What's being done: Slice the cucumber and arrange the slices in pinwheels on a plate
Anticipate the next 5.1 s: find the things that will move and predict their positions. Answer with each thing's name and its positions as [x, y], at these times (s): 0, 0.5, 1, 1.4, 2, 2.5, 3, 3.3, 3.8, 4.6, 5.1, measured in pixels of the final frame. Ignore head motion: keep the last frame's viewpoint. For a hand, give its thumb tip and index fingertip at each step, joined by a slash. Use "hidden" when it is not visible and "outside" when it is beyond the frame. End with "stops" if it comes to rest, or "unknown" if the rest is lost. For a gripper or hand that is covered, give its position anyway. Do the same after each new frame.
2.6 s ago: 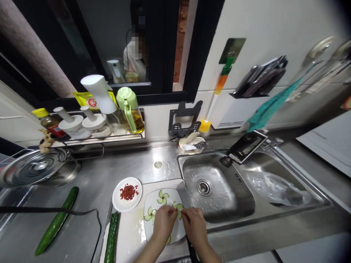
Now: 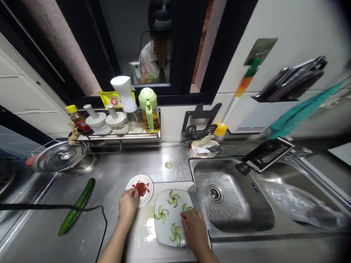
left hand: [136, 191]/[138, 190] [156, 216]/[160, 218] [172, 233]/[175, 239] [172, 234]/[176, 238] [172, 234]/[176, 238] [172, 235]/[176, 239] [172, 237]/[176, 238] [172, 236]/[176, 239] [172, 237]/[175, 240] [172, 236]/[176, 239] [172, 237]/[177, 237]
right hand: [185, 217]/[180, 217] [185, 224]/[181, 225] [182, 234]/[178, 235] [180, 234]/[178, 237] stops

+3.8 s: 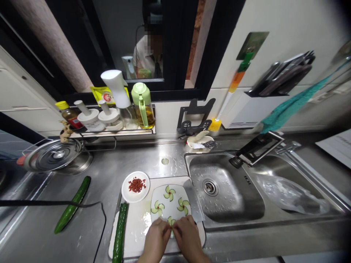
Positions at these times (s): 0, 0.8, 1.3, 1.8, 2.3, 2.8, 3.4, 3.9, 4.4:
left hand: [168, 229]/[171, 231] [168, 228]/[172, 230] [168, 229]/[172, 229] [168, 228]/[172, 230] [168, 228]/[172, 230] [168, 228]/[171, 231] [167, 228]/[169, 229] [152, 221]/[150, 214] [158, 220]/[156, 215]
right hand: [176, 227]/[174, 230] [176, 226]/[174, 229] [176, 226]/[175, 229] [176, 226]/[175, 229] [176, 226]/[174, 230] [176, 228]/[174, 230] [181, 228]/[179, 229] [196, 218]/[191, 210] [194, 215]/[189, 211]

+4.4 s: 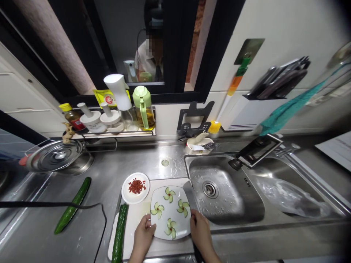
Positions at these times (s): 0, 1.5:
white square plate with cucumber pinwheels: [171, 213] [163, 215]
left hand: [157, 222]/[155, 217] [145, 228]/[143, 219]
right hand: [194, 217]/[188, 213] [181, 219]/[184, 211]

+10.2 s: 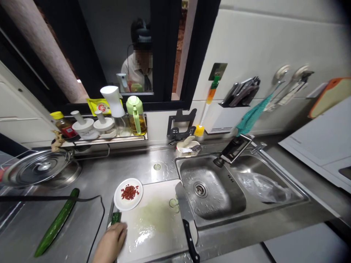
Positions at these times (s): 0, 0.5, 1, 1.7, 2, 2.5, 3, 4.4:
empty white square plate: hidden hidden [238, 219] [160, 169] stops
cucumber with a cut end: [114, 228] [114, 228] [114, 228] [114, 228] [114, 228] [114, 228] [116, 232] [142, 236]
black-handled kitchen knife: [186, 218] [186, 218] [186, 218] [186, 218] [186, 218] [186, 218] [184, 201] [169, 219]
left hand: [125, 229]/[127, 230] [126, 230]/[128, 230] [125, 228]/[128, 228] [127, 226]/[129, 227] [127, 226]/[128, 227] [126, 226]/[129, 225] [119, 226]/[113, 220] [156, 222]/[159, 211]

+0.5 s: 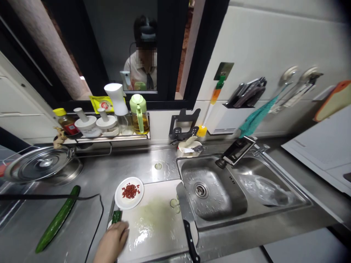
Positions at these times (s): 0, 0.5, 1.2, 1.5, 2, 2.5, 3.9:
empty white square plate: hidden [241, 222] [161, 168] stops
cucumber with a cut end: [115, 226] [115, 226] [115, 226] [115, 226] [115, 226] [116, 231] [142, 236]
black-handled kitchen knife: [187, 218] [187, 218] [187, 218] [187, 218] [187, 218] [184, 202] [170, 219]
left hand: [126, 229]/[128, 229] [125, 227]/[128, 227] [128, 225]/[129, 226] [127, 225]/[129, 226] [126, 225]/[129, 224] [119, 224]/[113, 219] [157, 222]/[160, 211]

